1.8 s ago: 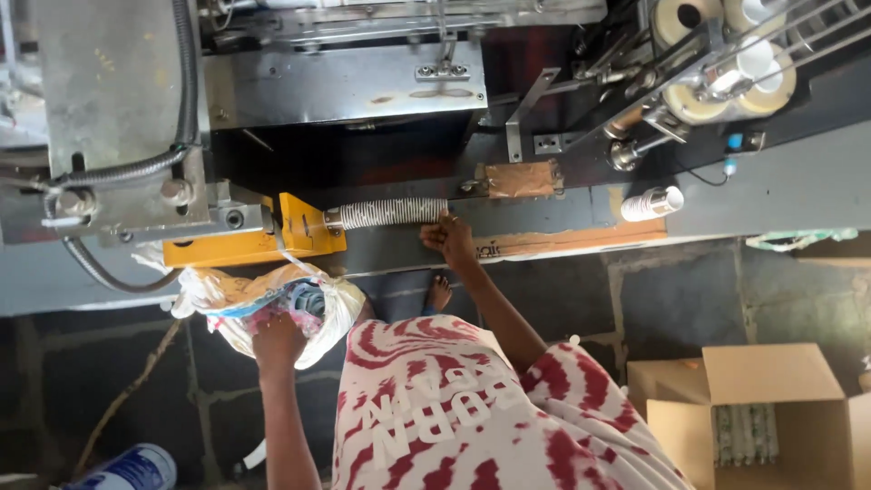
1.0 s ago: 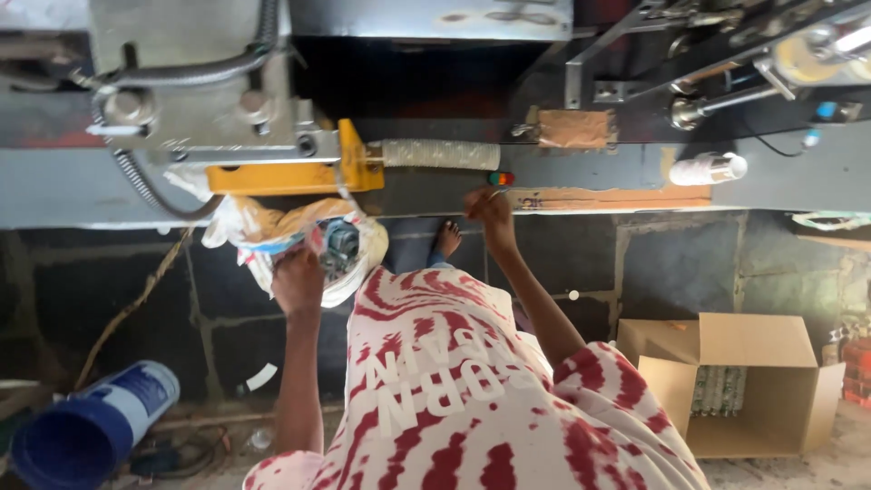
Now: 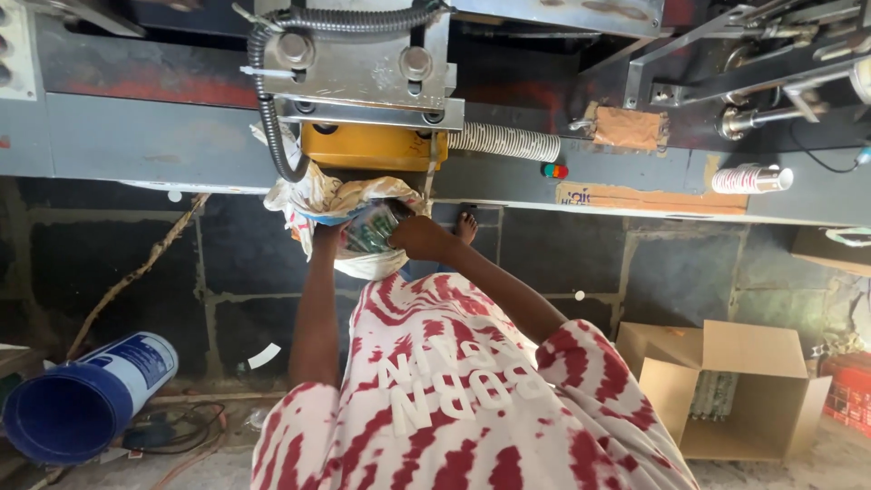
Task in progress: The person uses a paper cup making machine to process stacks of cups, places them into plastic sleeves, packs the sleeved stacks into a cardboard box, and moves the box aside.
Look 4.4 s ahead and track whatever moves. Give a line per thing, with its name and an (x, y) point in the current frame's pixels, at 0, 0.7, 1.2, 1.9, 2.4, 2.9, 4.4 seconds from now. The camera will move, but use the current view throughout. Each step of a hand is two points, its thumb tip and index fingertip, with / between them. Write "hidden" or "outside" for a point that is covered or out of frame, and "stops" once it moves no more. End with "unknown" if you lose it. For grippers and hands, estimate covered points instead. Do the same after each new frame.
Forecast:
left hand: (354, 211)/(348, 201) (343, 230)/(340, 206) (355, 253)/(356, 238) (379, 256)/(373, 249) (381, 250)/(382, 242) (375, 254)/(372, 253) (374, 241)/(366, 226)
right hand: (407, 246)/(397, 247) (359, 255)/(355, 235) (356, 232)/(348, 221) (355, 236)/(347, 222) (363, 235)/(353, 227) (356, 235)/(343, 221) (371, 232)/(359, 221)

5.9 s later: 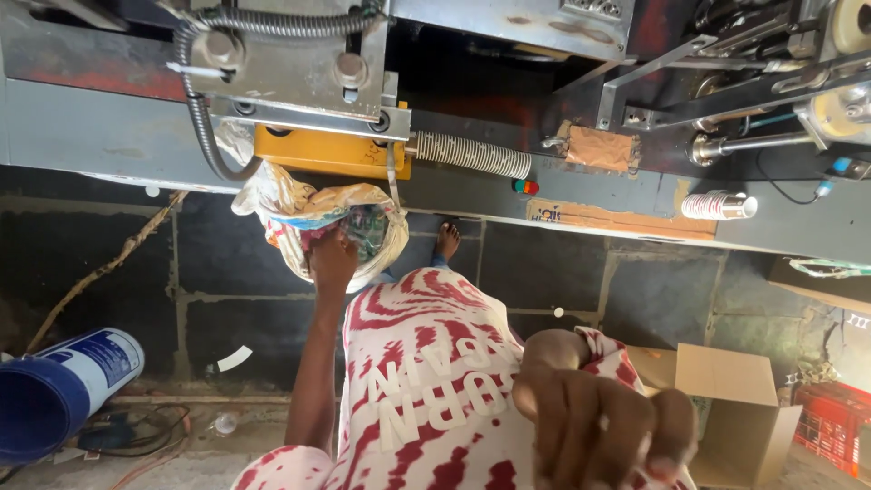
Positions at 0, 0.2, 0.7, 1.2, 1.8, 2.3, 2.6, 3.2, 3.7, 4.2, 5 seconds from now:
clear plastic sleeve with green print: hidden hidden (349, 234) (357, 240) (462, 272) (518, 267) (527, 234) (654, 256) (610, 218) (517, 243) (575, 298)
left hand: (358, 245)/(337, 229) (343, 242)/(336, 235) (329, 243)/(325, 234) (367, 235)/(363, 208) (417, 254)/(409, 222) (365, 260)/(370, 255) (451, 239)/(456, 237) (522, 258)/(520, 255) (531, 221)/(517, 225) (508, 238)/(523, 227) (568, 345)/(560, 338)
right hand: (632, 481)/(645, 469) (418, 321)/(407, 309) (353, 242)/(341, 226) (364, 232)/(357, 222) (500, 270)/(497, 274) (655, 237)/(662, 235) (539, 246)/(543, 226) (831, 225)/(785, 233) (559, 238)/(557, 229) (543, 242)/(542, 240) (591, 339)/(598, 332)

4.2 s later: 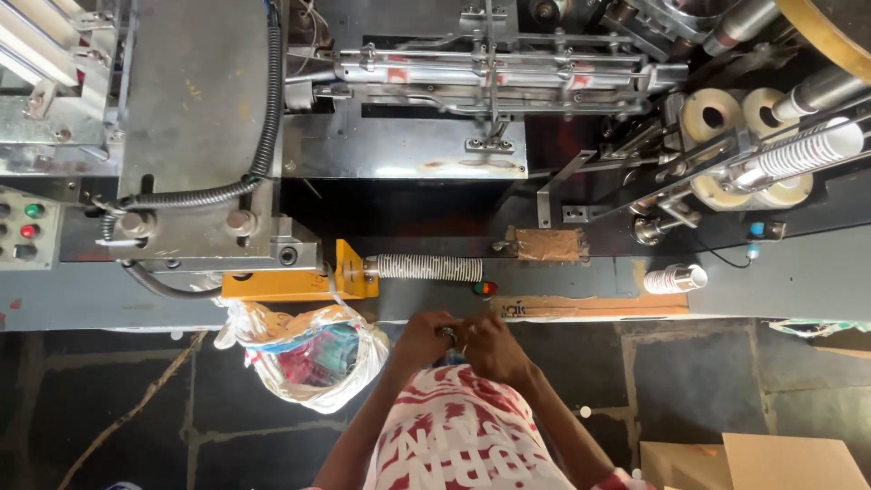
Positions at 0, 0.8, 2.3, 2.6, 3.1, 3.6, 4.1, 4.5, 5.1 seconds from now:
long stack of paper cups: (426, 267) (426, 267) (426, 267) (416, 269) (477, 320) (465, 359) (474, 337) (521, 310) (431, 338)
clear plastic sleeve with green print: (455, 340) (488, 387) (459, 337) (396, 307) (444, 305) (413, 330) (475, 337) (523, 306) (438, 338)
left hand: (449, 336)/(460, 324) (482, 435)/(476, 429) (430, 335)/(440, 322) (371, 274)/(366, 252) (425, 288)/(443, 254) (440, 358)/(451, 326) (485, 357)/(496, 327) (509, 351)/(499, 306) (470, 343)/(467, 336)
right hand: (475, 336)/(473, 334) (510, 427)/(519, 419) (481, 335)/(471, 328) (443, 298)/(442, 262) (469, 302)/(469, 275) (467, 375)/(454, 325) (471, 339)/(468, 319) (503, 325)/(504, 347) (507, 333)/(510, 326)

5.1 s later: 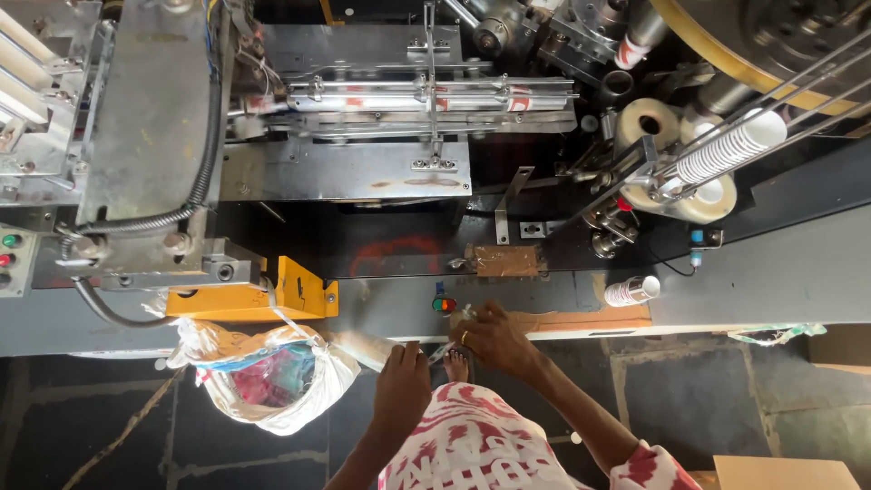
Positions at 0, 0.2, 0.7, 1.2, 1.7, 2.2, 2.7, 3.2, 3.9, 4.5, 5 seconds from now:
long stack of paper cups: (378, 354) (448, 352) (527, 394) (446, 348) (474, 333) (476, 332) (464, 378) (488, 366) (607, 350) outside outside
clear plastic sleeve with green print: (384, 354) (447, 352) (534, 403) (444, 351) (474, 335) (477, 333) (465, 380) (489, 368) (612, 345) outside outside
left hand: (419, 359)/(416, 352) (415, 345)/(423, 338) (452, 347)/(465, 337) (430, 336)/(435, 318) (421, 329)/(422, 318) (435, 345)/(435, 342) (439, 336)/(442, 342) (475, 341)/(481, 343) (543, 326)/(555, 318) (479, 376)/(478, 369) (440, 354)/(445, 342)
right hand: (448, 346)/(453, 339) (444, 378)/(450, 385) (468, 327)/(464, 318) (449, 338)/(441, 326) (430, 345)/(431, 320) (443, 332)/(447, 318) (443, 354)/(443, 337) (491, 334)/(507, 343) (566, 382)/(580, 361) (558, 422)/(550, 418) (435, 386)/(427, 372)

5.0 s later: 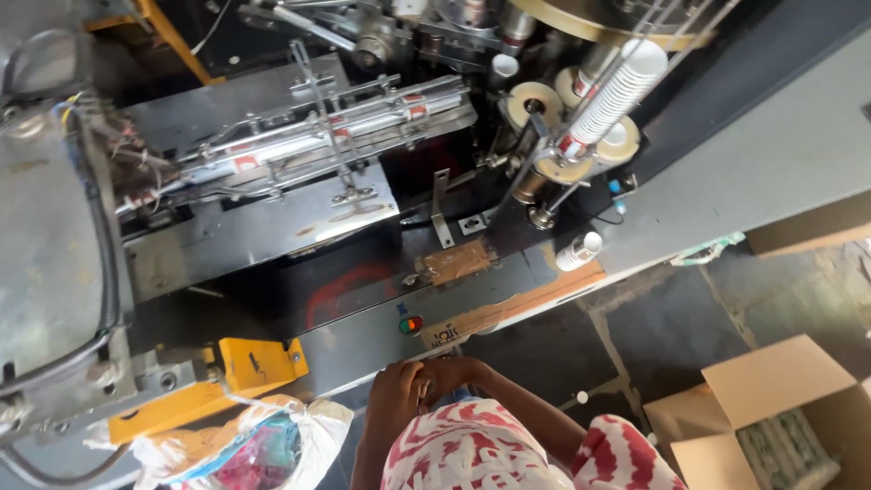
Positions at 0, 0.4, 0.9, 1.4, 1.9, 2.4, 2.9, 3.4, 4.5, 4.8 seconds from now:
bunch of pink-printed plastic sleeves: (245, 463) (245, 463) (245, 463) (245, 463) (238, 470) (232, 487) (248, 482) (242, 486) (243, 484) (233, 476)
left hand: (417, 379)/(418, 366) (420, 389)/(417, 378) (420, 395)/(417, 375) (348, 434)/(344, 424) (255, 449)/(242, 452) (287, 472)/(277, 464) (299, 462)/(283, 456) (310, 478)/(310, 465) (262, 473)/(257, 456) (261, 461)/(266, 454)
right hand: (425, 410)/(414, 399) (436, 426)/(412, 417) (438, 418)/(410, 415) (415, 396)/(405, 393) (399, 377)/(395, 373) (280, 468)/(249, 475) (292, 454)/(285, 450) (241, 468)/(245, 470) (256, 470)/(254, 468) (261, 464)/(235, 448)

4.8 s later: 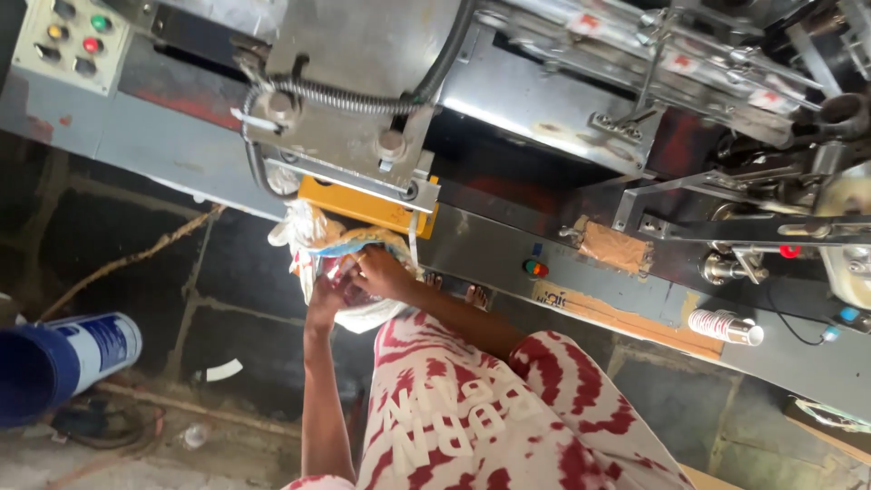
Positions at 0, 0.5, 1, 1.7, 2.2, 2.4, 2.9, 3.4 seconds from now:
left hand: (351, 274)/(352, 269) (347, 275)/(349, 262) (369, 299)/(370, 291) (372, 297)/(363, 289) (363, 285)/(367, 278) (364, 285)/(358, 282) (361, 287)/(366, 284) (360, 287)/(354, 283)
right hand: (351, 276)/(342, 249) (362, 282)/(359, 253) (368, 259)/(371, 237) (368, 261)/(373, 236) (374, 263)/(372, 236) (373, 265)/(363, 243) (365, 285)/(349, 273) (363, 285)/(357, 274)

